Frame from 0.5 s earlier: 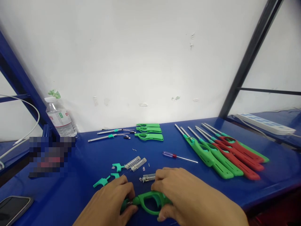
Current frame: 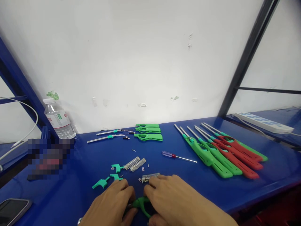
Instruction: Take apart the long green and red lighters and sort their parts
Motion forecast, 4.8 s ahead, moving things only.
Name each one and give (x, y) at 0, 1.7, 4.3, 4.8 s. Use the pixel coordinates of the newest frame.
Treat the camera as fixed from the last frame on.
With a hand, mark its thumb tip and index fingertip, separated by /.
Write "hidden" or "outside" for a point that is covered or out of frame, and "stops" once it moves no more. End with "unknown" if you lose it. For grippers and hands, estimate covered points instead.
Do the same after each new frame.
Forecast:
green lighter body shell: (150, 206) (162, 203) (159, 203) (157, 202)
metal nozzle tube with teal collar and wires: (128, 207) (132, 202) (118, 210) hidden
clear fuel tank: hidden (171, 194) (160, 167) (158, 169)
left hand: (127, 206)/(131, 209) (127, 188)/(132, 197) (118, 178)/(127, 182) unknown
right hand: outside/(150, 203) (180, 198)/(168, 194) (162, 172)/(161, 169) (170, 205)/(160, 196)

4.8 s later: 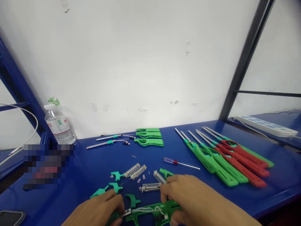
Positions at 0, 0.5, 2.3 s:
green lighter body shell: (159, 213) (158, 211) (156, 203)
right hand: (173, 217)/(162, 207) (177, 213)/(164, 204) (170, 200)/(160, 200)

